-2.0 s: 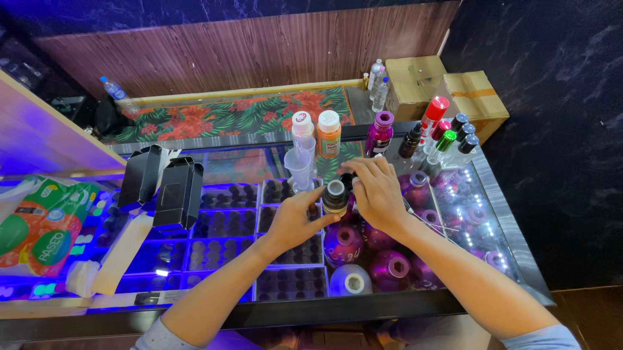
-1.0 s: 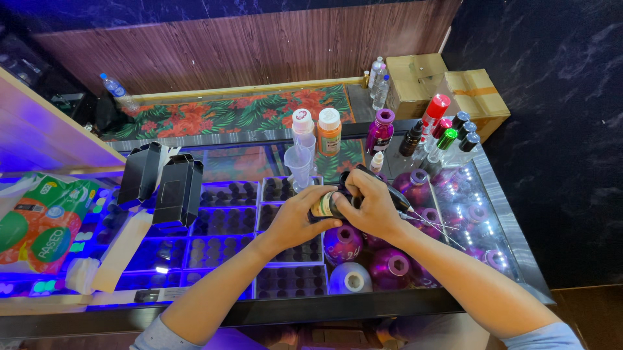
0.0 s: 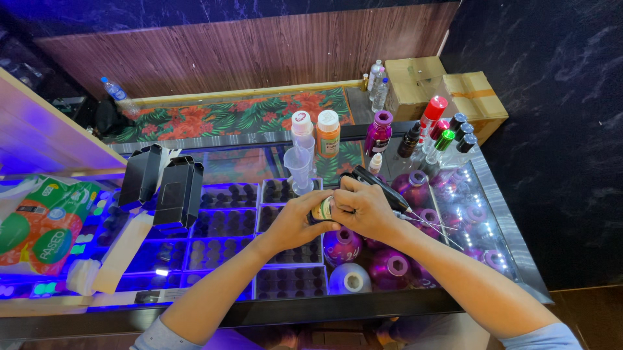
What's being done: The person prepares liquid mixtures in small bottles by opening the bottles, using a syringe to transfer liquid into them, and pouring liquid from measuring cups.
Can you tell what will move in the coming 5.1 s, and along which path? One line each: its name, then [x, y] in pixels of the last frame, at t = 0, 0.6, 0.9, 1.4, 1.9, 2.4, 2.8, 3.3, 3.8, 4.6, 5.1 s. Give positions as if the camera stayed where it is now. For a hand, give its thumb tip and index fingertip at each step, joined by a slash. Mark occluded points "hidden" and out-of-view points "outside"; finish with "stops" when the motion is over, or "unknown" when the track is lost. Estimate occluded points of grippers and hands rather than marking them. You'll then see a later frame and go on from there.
small black bottle with yellow label: [325, 209] [329, 206] [329, 202] [329, 203] [330, 203] [330, 204] [330, 203] [327, 194] [323, 193] stops
translucent inner bottle plug: hidden hidden [335, 192] [334, 183] [341, 182] [348, 180] stops
clear syringe with long needle: hidden hidden hidden hidden hidden hidden hidden hidden hidden [369, 205] [363, 183]
large clear measuring cup: [299, 169] [299, 169] [299, 169] [299, 169] [299, 169] [299, 169] [292, 168] [284, 165] stops
left hand: [341, 224]/[339, 192] [342, 224]/[340, 187] [340, 221]/[336, 188] [339, 222]/[335, 186] [334, 223]/[330, 189] [310, 198]/[315, 192] [305, 201]/[307, 188] [305, 197]/[302, 185] [329, 209]/[319, 183] [332, 210]/[321, 180] [330, 209]/[320, 177]
right hand: [331, 201]/[355, 209] [325, 207]/[351, 205] [335, 198]/[338, 197] [343, 187]/[338, 186] [349, 185]/[353, 186] [348, 195]/[333, 178] [332, 220]/[327, 185] [328, 207]/[327, 174] [346, 194]/[339, 178] [373, 220]/[368, 203] [363, 183]/[343, 169]

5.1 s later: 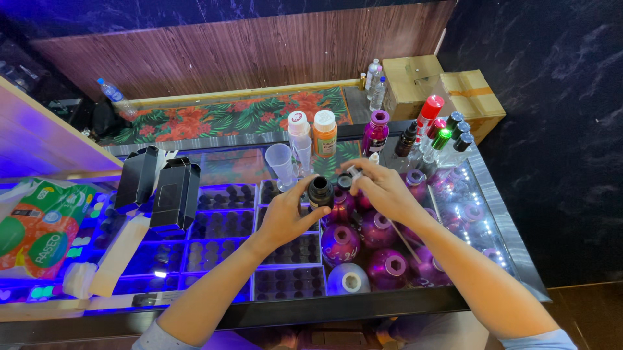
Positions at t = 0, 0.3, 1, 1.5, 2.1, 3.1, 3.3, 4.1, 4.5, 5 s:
small black bottle with yellow label: [319, 192] [319, 193] [320, 205] [325, 210] stops
clear syringe with long needle: [360, 183] [371, 169] [392, 156] [378, 169] [363, 171] [367, 174] [368, 174] [370, 173] [371, 172] [375, 169]
left hand: [327, 209]/[317, 177] [330, 210]/[319, 180] [331, 221]/[324, 191] [334, 224]/[331, 198] [334, 226]/[331, 206] [336, 233]/[330, 210] [336, 233]/[331, 210] [336, 234]/[331, 209] stops
right hand: [360, 183]/[340, 169] [386, 151]/[374, 147] [416, 142]/[406, 134] [402, 152]/[380, 148] [381, 150]/[368, 146] [390, 145]/[364, 157] [394, 145]/[367, 160] [400, 143]/[369, 160] [403, 143]/[368, 159] [386, 151]/[382, 140]

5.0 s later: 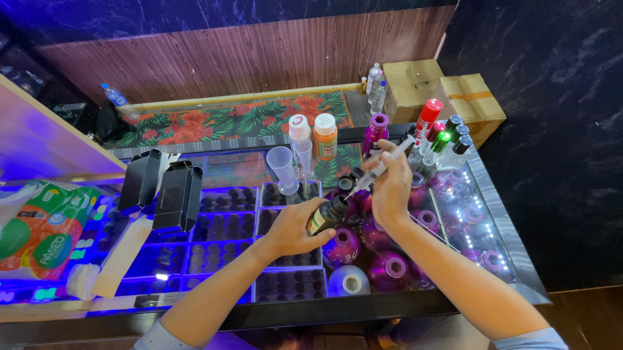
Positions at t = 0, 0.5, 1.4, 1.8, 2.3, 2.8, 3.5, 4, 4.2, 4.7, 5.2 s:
clear syringe with long needle: [375, 172] [393, 164] [396, 162] [396, 161] [397, 161] [395, 162] [396, 158] [392, 155] [389, 156] [387, 160] [388, 161]
small clear measuring cup: [304, 158] [304, 158] [304, 158] [304, 158] [304, 158] [303, 158] [306, 184] [307, 188] [306, 193] stops
left hand: [335, 231]/[332, 208] [335, 226]/[331, 197] [308, 200]/[316, 191] [297, 201]/[302, 193] [306, 199]/[309, 181] [317, 197]/[315, 176] [314, 204]/[297, 195] [306, 197]/[309, 189] [303, 200]/[313, 199] stops
right hand: [385, 155]/[381, 143] [422, 144]/[410, 138] [424, 145]/[409, 141] [424, 145]/[408, 140] [423, 145]/[407, 140] [422, 146]/[406, 141] [425, 146]/[410, 141] [419, 146]/[406, 141] [411, 148]/[402, 142] [400, 151]/[424, 138] [401, 151]/[419, 139]

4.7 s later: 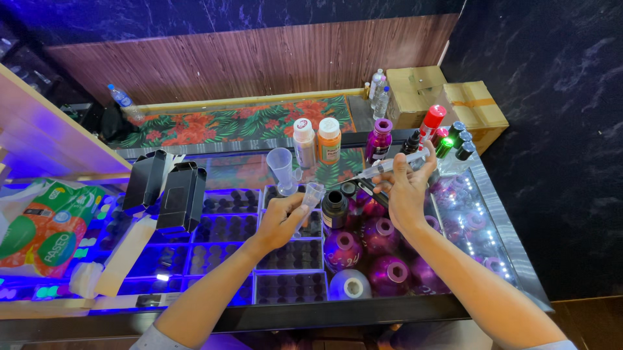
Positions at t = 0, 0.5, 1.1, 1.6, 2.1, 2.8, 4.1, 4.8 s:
left hand: [304, 206]/[317, 206] [305, 206]/[318, 203] [305, 206]/[319, 202] [307, 206]/[315, 194] [308, 203]/[314, 182] [311, 211]/[314, 208] [312, 211]/[314, 207] [312, 208]/[310, 201]
right hand: [403, 156]/[427, 144] [404, 157]/[422, 145] [407, 156]/[420, 144] [415, 153]/[428, 144] stops

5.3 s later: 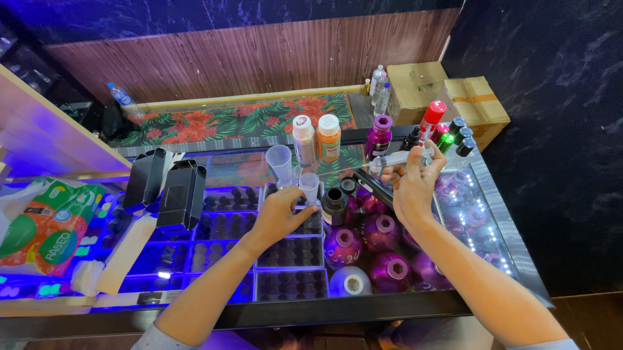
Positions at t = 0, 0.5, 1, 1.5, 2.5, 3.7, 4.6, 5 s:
small black bottle with yellow label: [334, 206] [334, 206] [334, 206] [334, 206] [334, 206] [334, 206] [321, 213] [321, 214]
left hand: [317, 207]/[308, 200] [317, 206]/[307, 201] [317, 207]/[308, 202] [317, 206]/[309, 202] [316, 205]/[311, 198] [321, 211]/[314, 201] [330, 233]/[325, 203] [329, 233]/[326, 203]

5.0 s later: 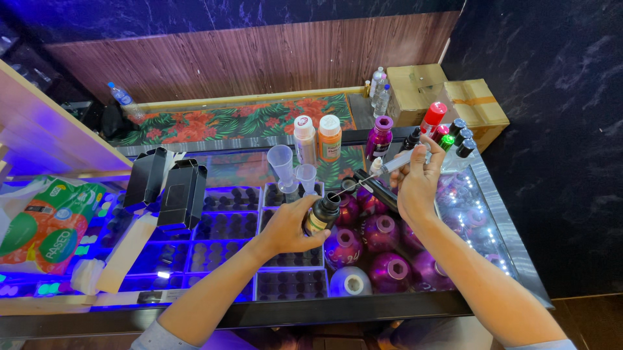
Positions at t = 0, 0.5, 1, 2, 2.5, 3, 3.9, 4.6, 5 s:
small black bottle with yellow label: [322, 214] [324, 213] [325, 213] [327, 213] [327, 213] [326, 213] [329, 213] [331, 216] [334, 219]
translucent inner bottle plug: [349, 184] [349, 184] hidden hidden hidden hidden [358, 195] [332, 205] [333, 203]
clear syringe with long needle: [400, 161] [404, 161] [357, 209] [361, 222] [361, 222] [361, 222] [361, 222] hidden hidden
left hand: [330, 232]/[327, 202] [331, 231]/[327, 201] [335, 231]/[331, 197] [329, 229]/[330, 195] [329, 229]/[331, 194] [330, 230]/[330, 194] [338, 230]/[334, 196] [339, 223]/[341, 199] [330, 204]/[342, 193]
right hand: [424, 147]/[423, 138] [431, 146]/[426, 140] [348, 213]/[345, 199] [346, 198]/[351, 192] [349, 200]/[338, 185] [347, 194]/[349, 186] [364, 208]/[362, 199] [333, 202]/[327, 197] [336, 203]/[323, 196]

